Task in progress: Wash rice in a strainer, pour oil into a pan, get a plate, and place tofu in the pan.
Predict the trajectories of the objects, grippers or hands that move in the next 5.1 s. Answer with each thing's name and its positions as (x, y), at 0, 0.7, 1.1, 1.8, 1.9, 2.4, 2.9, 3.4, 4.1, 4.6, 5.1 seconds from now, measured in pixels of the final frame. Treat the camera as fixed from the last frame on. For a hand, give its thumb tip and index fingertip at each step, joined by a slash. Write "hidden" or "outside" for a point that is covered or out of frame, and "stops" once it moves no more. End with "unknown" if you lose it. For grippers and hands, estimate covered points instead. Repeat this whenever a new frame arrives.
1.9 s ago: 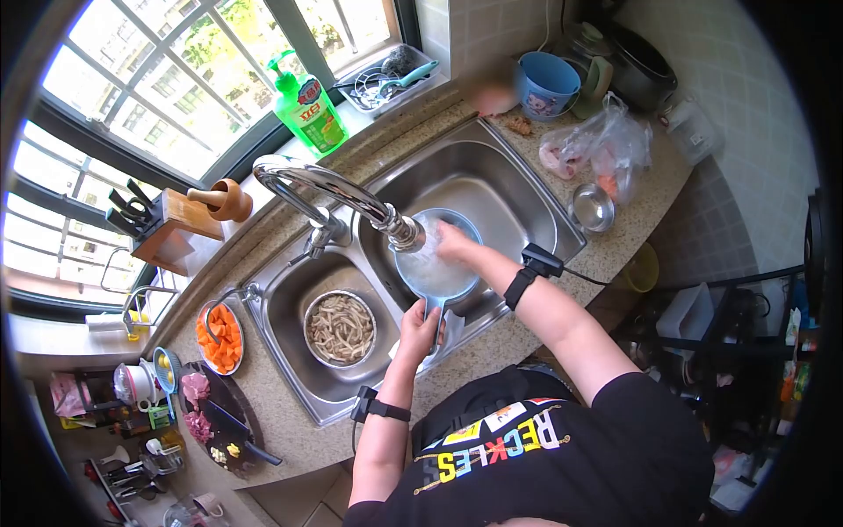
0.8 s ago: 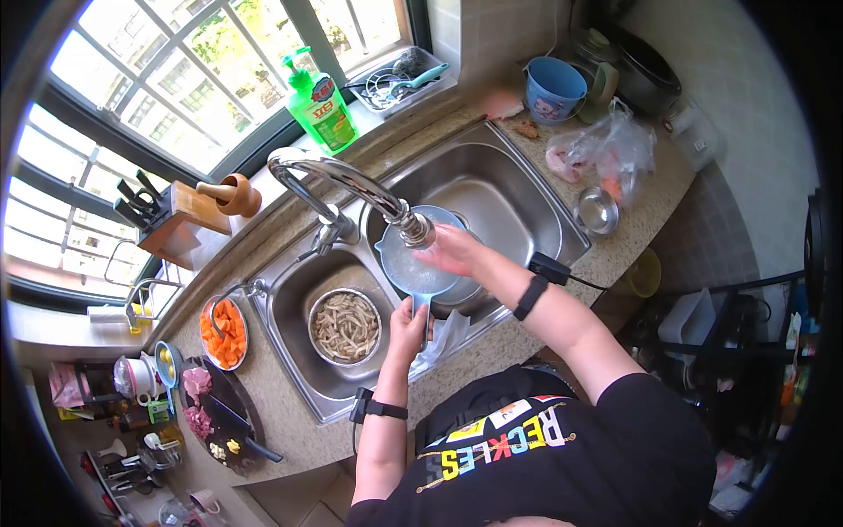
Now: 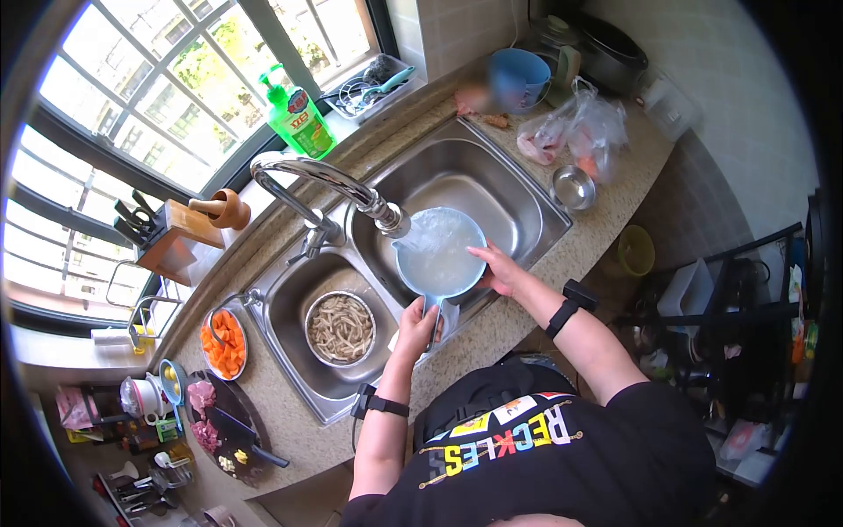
blue plastic rice strainer with handle: (440, 253) (467, 251) (476, 231) (471, 226) (471, 227) (470, 225) (468, 221) (470, 228) (431, 243) stops
left hand: (436, 302)/(439, 306) (461, 299)/(464, 303) (473, 279)/(473, 286) (470, 270)/(470, 276) (470, 270)/(470, 277) (468, 267)/(466, 275) (467, 265)/(461, 274) (467, 271)/(465, 279) (438, 290)/(439, 295) (435, 294)/(436, 299) (440, 288)/(442, 292)
right hand: (470, 243)/(469, 230) (500, 245)/(491, 237) (506, 214)/(487, 220) (504, 203)/(477, 214) (505, 203)/(478, 214) (505, 207)/(479, 216) (501, 206)/(479, 212) (499, 211)/(482, 215) (430, 227)/(428, 214) (438, 246)/(426, 245) (424, 247)/(418, 246)

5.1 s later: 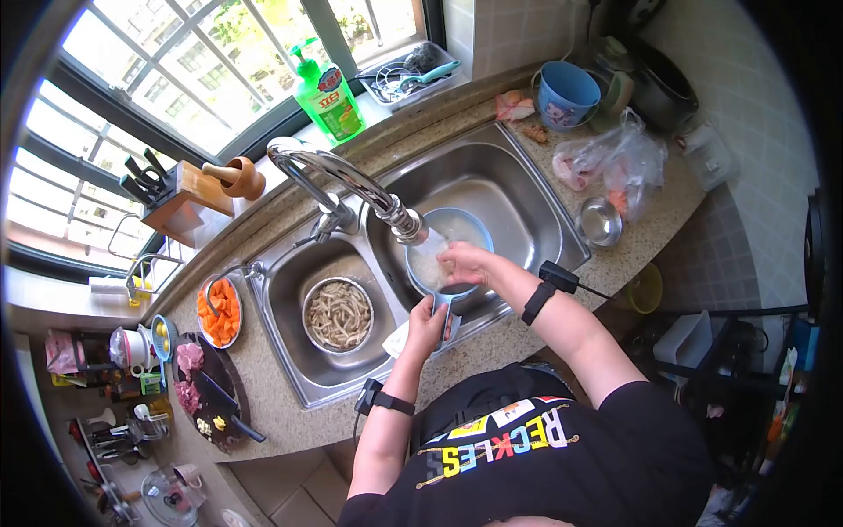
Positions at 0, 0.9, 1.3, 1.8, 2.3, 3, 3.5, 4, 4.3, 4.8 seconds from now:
blue plastic rice strainer with handle: (448, 253) (448, 250) (447, 247) (435, 242) (415, 246) (420, 246) (425, 244) (436, 253) (466, 259) (480, 229)
left hand: (446, 300)/(447, 304) (444, 297)/(445, 302) (442, 295)/(443, 299) (430, 291)/(430, 297) (412, 294)/(413, 299) (406, 294)/(410, 298) (304, 237)/(295, 230) (385, 254)/(393, 248) (423, 247)/(432, 246) (439, 238)/(444, 232)
right hand: (438, 255)/(431, 251) (468, 252)/(455, 246) (443, 241)/(433, 224) (436, 234)/(421, 231) (441, 235)/(434, 225) (453, 267)/(451, 244) (461, 264)/(454, 243) (476, 270)/(465, 245) (505, 269)/(495, 248) (505, 277)/(498, 282)

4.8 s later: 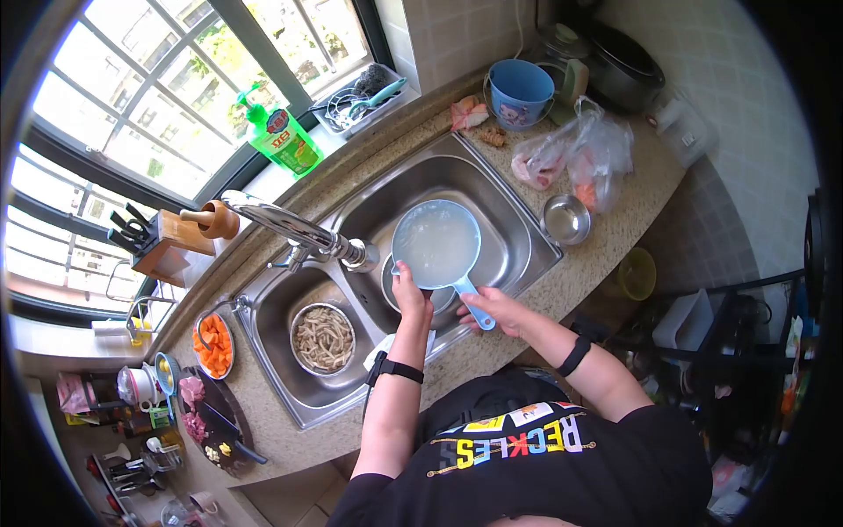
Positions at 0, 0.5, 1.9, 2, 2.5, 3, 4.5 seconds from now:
left hand: (399, 258)/(406, 252) (406, 261)/(408, 253) (405, 277)/(407, 272) (405, 278)/(405, 273) (405, 285)/(404, 274) (408, 285)/(405, 278) (419, 291)/(417, 283)
right hand: (464, 291)/(462, 295) (469, 290)/(469, 279) (490, 286)/(492, 276) (490, 287)/(492, 276) (492, 291)/(496, 283) (495, 291)/(499, 280) (503, 280)/(508, 269)

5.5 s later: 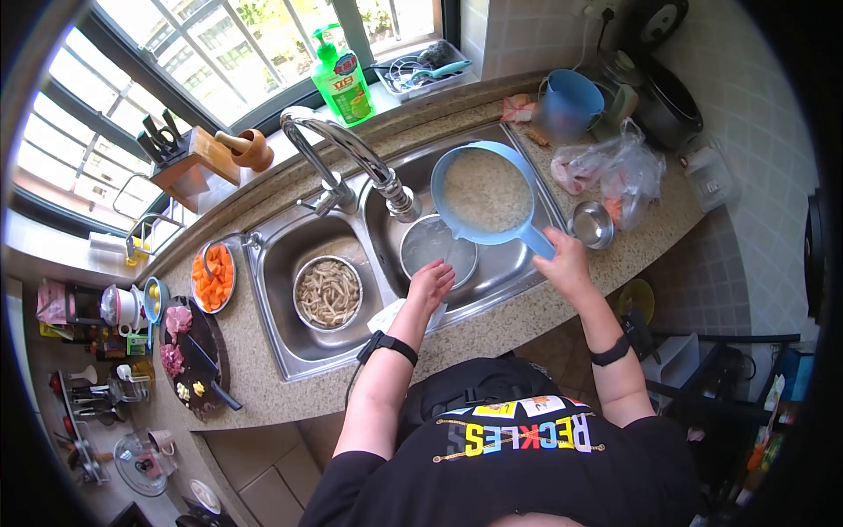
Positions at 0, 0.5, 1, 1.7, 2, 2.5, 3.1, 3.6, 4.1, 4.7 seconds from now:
blue plastic rice strainer with handle: (483, 194) (484, 191) (484, 189) (486, 186) (488, 185) (490, 178) (491, 181) (491, 188) (513, 213) (649, 223)
left hand: (442, 262)/(442, 257) (442, 263)/(442, 257) (442, 263)/(443, 258) (443, 266)/(443, 261) (442, 267)/(443, 261) (440, 270)/(443, 265) (443, 272)/(446, 266) (443, 273)/(447, 269) (446, 275)/(450, 281) (477, 284)/(467, 276)
right hand: (539, 252)/(544, 243) (539, 249)/(544, 239) (541, 248)/(545, 238) (543, 245)/(549, 235) (545, 243)/(551, 234) (548, 238)/(554, 228) (548, 240)/(554, 229) (549, 245)/(554, 234) (543, 277)/(543, 266) (646, 294)/(649, 289)

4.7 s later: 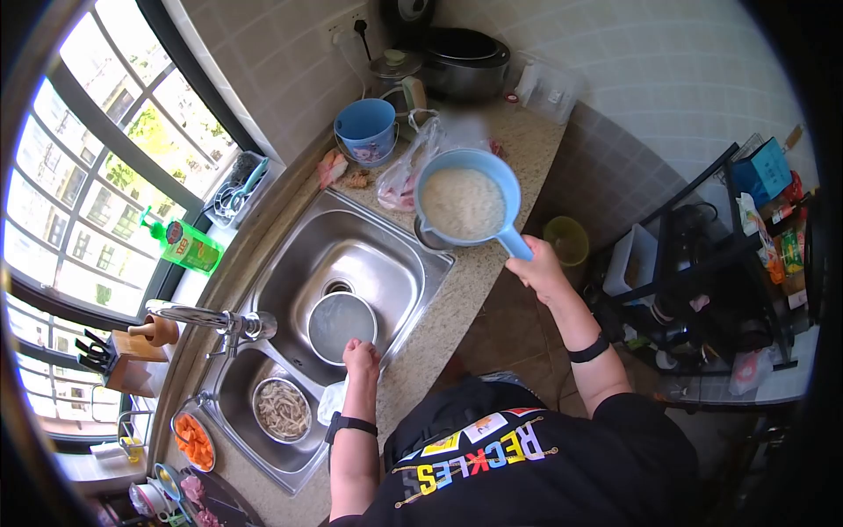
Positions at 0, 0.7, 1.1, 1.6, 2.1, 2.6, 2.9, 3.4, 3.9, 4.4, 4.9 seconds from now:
blue plastic rice strainer with handle: (466, 198) (525, 175) (527, 180) (527, 180) hidden hidden hidden hidden hidden hidden hidden
left hand: (372, 341)/(358, 342) (368, 320)/(372, 319) (365, 323)/(358, 329) (362, 361)/(322, 340) (323, 422)/(335, 427) outside outside outside outside outside outside
right hand: (510, 260)/(511, 253) (525, 217)/(529, 217) (495, 212)/(513, 222) (354, 323)/(333, 307) (343, 323)/(345, 320) (360, 506)/(329, 510) outside outside outside outside unknown

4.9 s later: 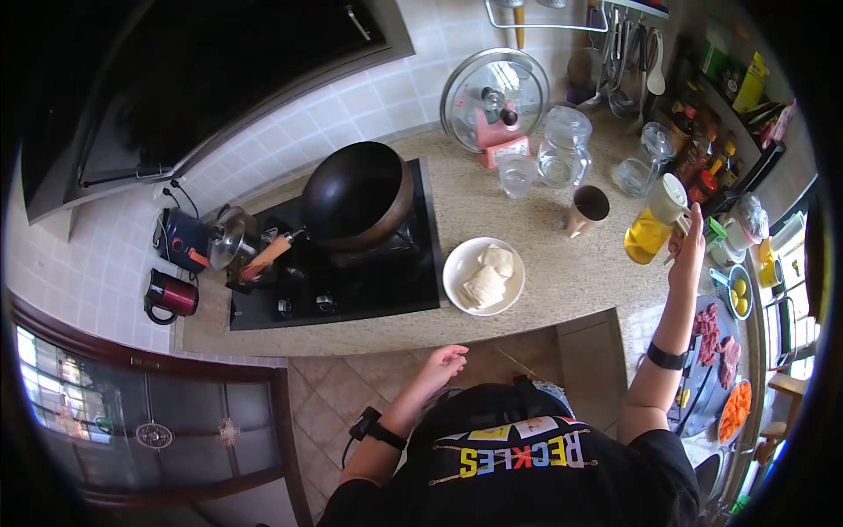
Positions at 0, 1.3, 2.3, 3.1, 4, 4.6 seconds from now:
glass oil bottle with cream lid: (655, 221) (402, 183) (374, 273) (375, 205) (391, 180) (387, 133)
left hand: (463, 356)/(467, 348) (344, 346)/(349, 339) (335, 287)/(321, 245) (313, 337)/(315, 330) (320, 334)/(323, 328) (323, 345)/(326, 341)
right hand: (697, 204)/(679, 212) (347, 137)/(390, 149) (350, 272)/(374, 265) (321, 201)/(342, 180) (329, 173)/(353, 145) (326, 122)/(354, 105)

